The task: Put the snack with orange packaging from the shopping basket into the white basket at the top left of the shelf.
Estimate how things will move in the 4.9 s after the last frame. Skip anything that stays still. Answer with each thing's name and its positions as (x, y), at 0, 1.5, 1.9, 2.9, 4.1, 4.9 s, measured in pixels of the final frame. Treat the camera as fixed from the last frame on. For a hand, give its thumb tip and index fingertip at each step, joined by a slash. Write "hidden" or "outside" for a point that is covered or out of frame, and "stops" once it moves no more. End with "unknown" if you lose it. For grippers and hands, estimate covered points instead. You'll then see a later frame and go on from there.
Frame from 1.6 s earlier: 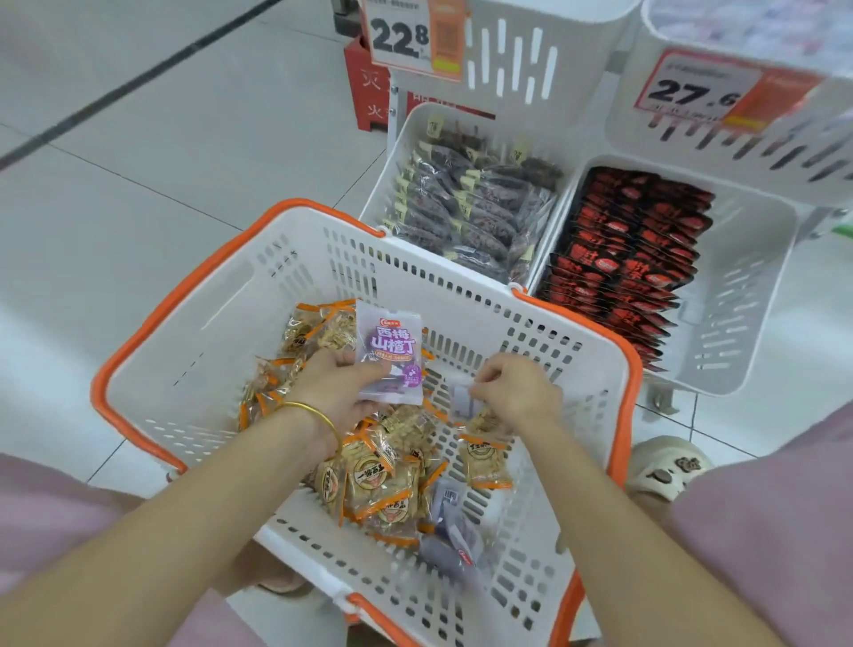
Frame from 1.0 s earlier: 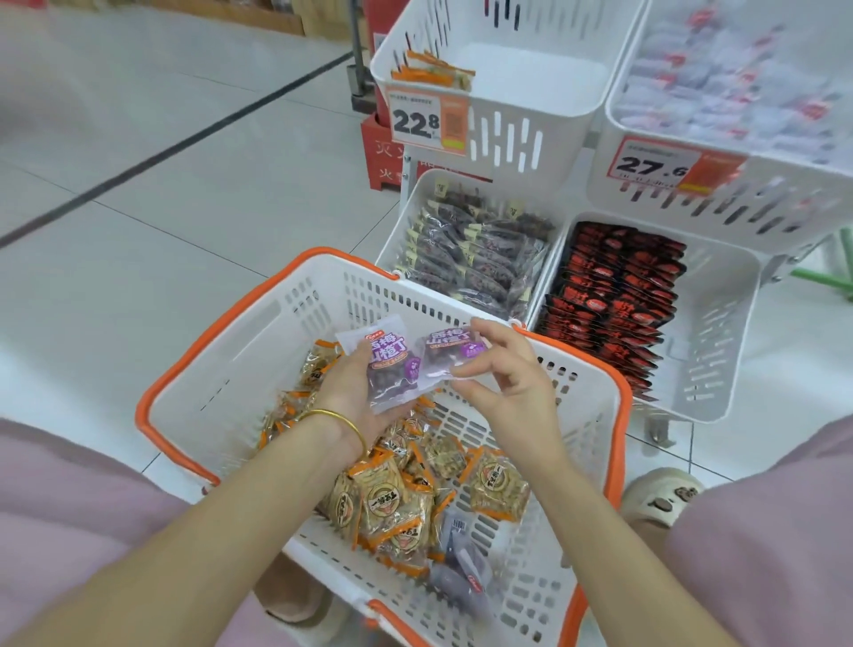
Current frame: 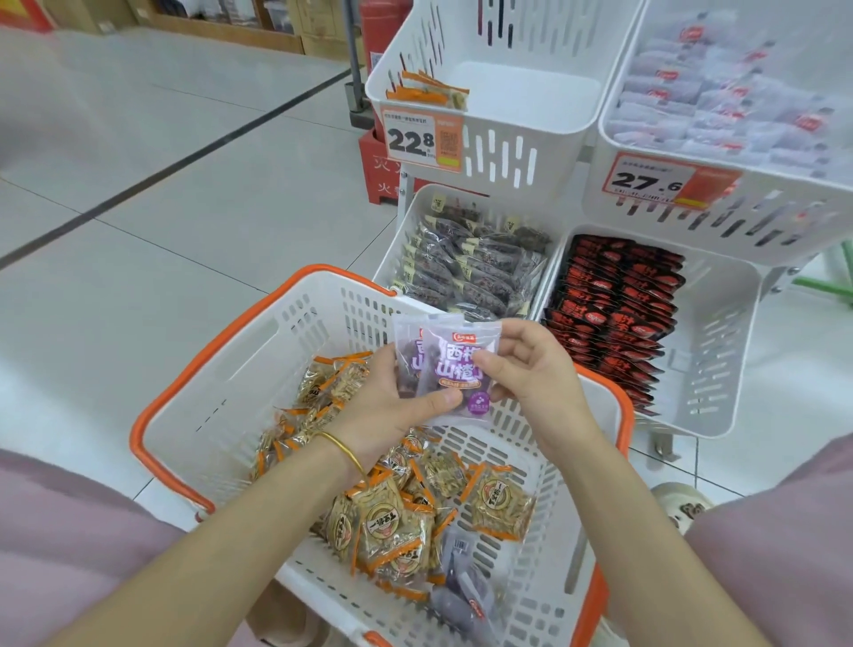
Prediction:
purple snack packet: (460, 370) (787, 86) hidden hidden hidden hidden
purple snack packet: hidden hidden hidden hidden (434, 361) (443, 293)
purple snack packet: (467, 594) (467, 594) (467, 594) (446, 584) (528, 345) (492, 308)
left hand: (465, 394)/(431, 352) (766, 128)/(763, 80) (640, 229)/(638, 210) (416, 449)/(427, 426) (427, 344)/(420, 338) (443, 302)/(452, 288)
right hand: (475, 352)/(484, 330) (818, 80)/(797, 67) (765, 159)/(715, 120) (434, 609)/(452, 554) (534, 349)/(516, 334) (506, 292)/(479, 281)

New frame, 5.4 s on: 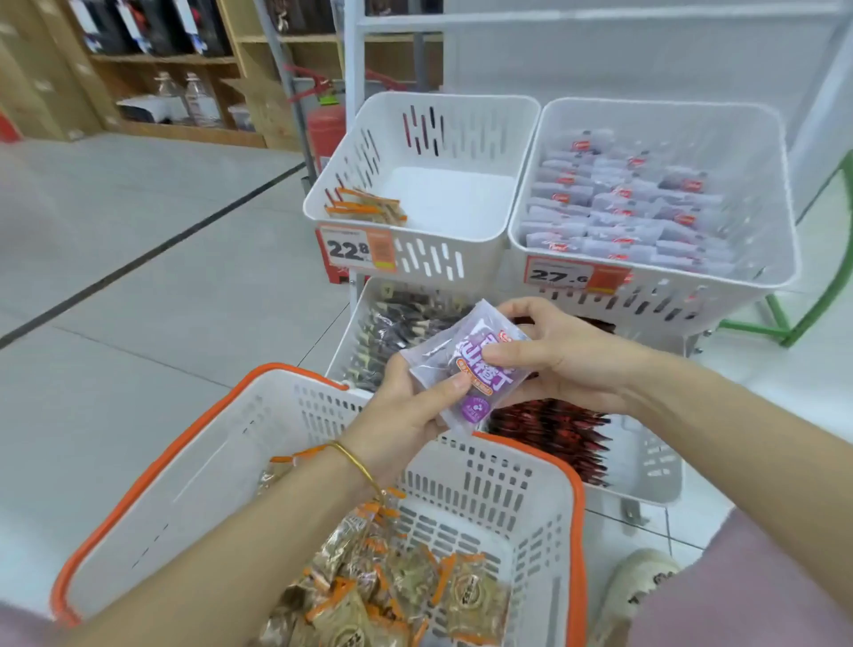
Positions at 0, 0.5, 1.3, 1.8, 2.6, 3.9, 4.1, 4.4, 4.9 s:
purple snack packet: (433, 363) (763, 110) hidden hidden hidden hidden hidden hidden hidden
purple snack packet: (481, 364) (852, 80) (836, 67) (815, 73) (727, 83) (708, 126) (710, 127) (710, 133) (699, 143)
left hand: (476, 379)/(453, 340) (710, 174)/(678, 122) (704, 163)/(712, 130) (693, 159)/(702, 131) (637, 145)/(634, 145) (628, 150)/(651, 121) (624, 161)/(636, 150) (631, 143)/(635, 142) (625, 142)/(634, 138)
right hand: (479, 360)/(476, 327) (781, 133)/(821, 52) (812, 90)/(815, 82) (794, 99)/(794, 59) (711, 113)/(706, 87) (710, 141)/(702, 146) (699, 140)/(691, 148) (695, 144)/(690, 138) (697, 151)/(677, 152)

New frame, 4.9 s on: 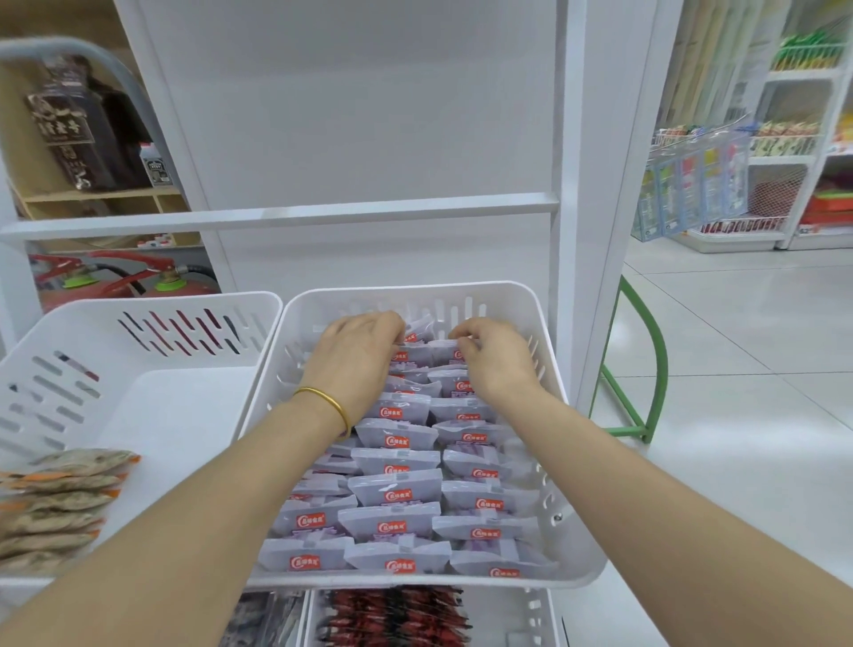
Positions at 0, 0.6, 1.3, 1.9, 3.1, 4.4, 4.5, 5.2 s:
orange snack packets: hidden hidden hidden hidden outside (66, 502) (64, 515) hidden
left hand: (386, 337)/(396, 330) outside/(215, 532) outside outside outside outside outside outside
right hand: (468, 334)/(452, 332) (311, 515)/(330, 459) outside outside outside (88, 520)/(93, 488) (92, 538)/(88, 525) outside

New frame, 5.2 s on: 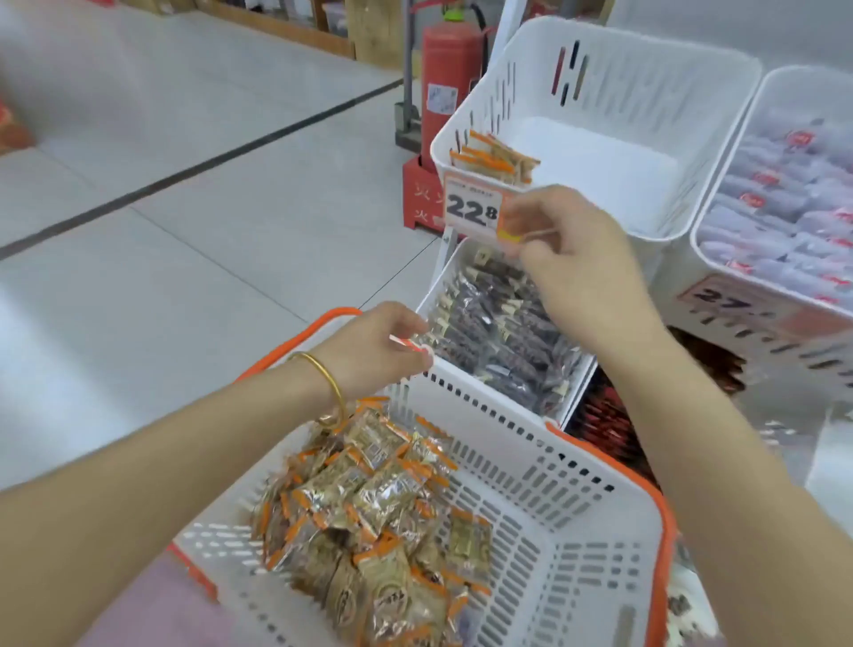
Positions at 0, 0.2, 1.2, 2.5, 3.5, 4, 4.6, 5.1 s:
orange snack packets: hidden hidden hidden (486, 386) (497, 303) (618, 109) (523, 192) (525, 191)
left hand: (434, 355)/(432, 327) (377, 422)/(373, 399) (363, 449)/(367, 430) (492, 382)/(488, 371) (520, 332)/(526, 298) (498, 280)/(484, 247) (494, 300)/(491, 269) (422, 376)/(421, 349)
right hand: (529, 244)/(499, 207) (431, 448)/(419, 436) (347, 546)/(384, 485) (482, 387)/(473, 324) (508, 303)/(519, 291) (611, 114)/(635, 86) (565, 208)/(539, 194) (535, 278)/(499, 222)

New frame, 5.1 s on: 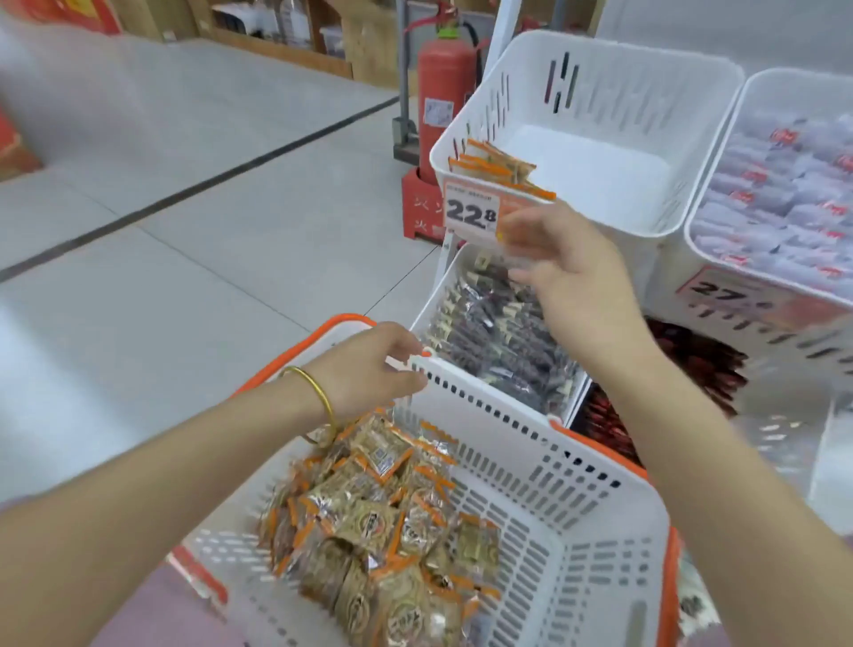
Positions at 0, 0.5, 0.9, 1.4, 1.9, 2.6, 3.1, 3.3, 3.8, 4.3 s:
orange snack packets: hidden (423, 464) (419, 477) (540, 407) (566, 262) (558, 187) (546, 177) (546, 191) stops
left hand: (428, 373)/(426, 347) (331, 497)/(335, 467) (371, 475)/(372, 448) (551, 450)/(521, 393) (551, 303)/(522, 255) (509, 275)/(484, 227) (515, 280)/(490, 235) (515, 290)/(494, 243) (430, 388)/(420, 351) (314, 491)/(316, 459)
right hand: (535, 273)/(498, 220) (416, 490)/(429, 439) (427, 457)/(441, 466) (527, 361)/(541, 373) (567, 265)/(566, 235) (550, 187)/(544, 176) (537, 148)/(545, 168) (579, 127)/(574, 154) (464, 282)/(448, 289) (422, 461)/(451, 463)

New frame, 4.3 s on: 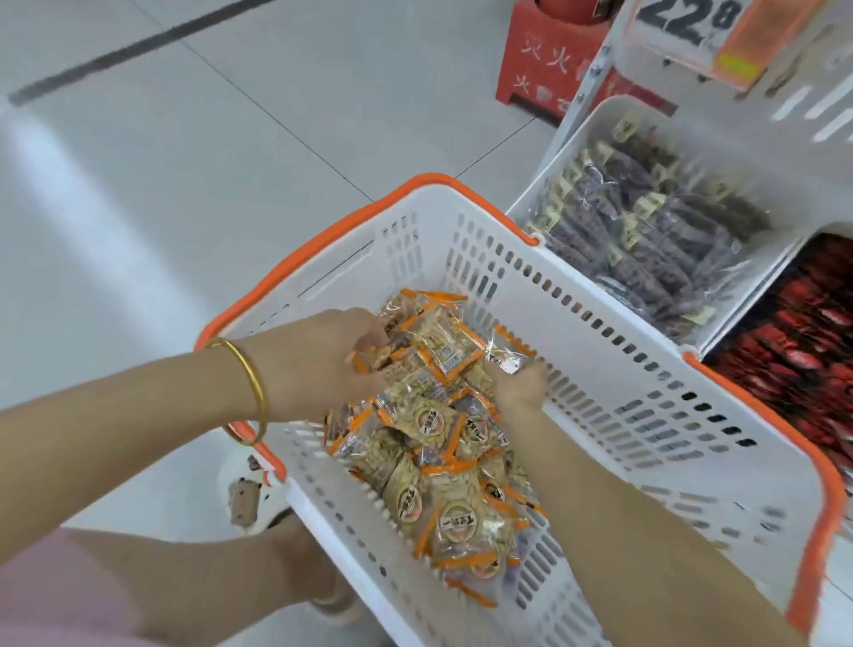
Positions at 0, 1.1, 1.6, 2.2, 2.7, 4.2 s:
orange snack packets: hidden (428, 327) (567, 280) (739, 216) outside outside
left hand: (395, 371)/(396, 335) (406, 351)/(404, 319) (591, 292)/(571, 272) (722, 254)/(725, 168) outside (490, 311)/(465, 257)
right hand: (491, 360)/(520, 368) (431, 342)/(464, 310) (595, 258)/(539, 264) (798, 169)/(787, 135) outside (499, 330)/(491, 321)

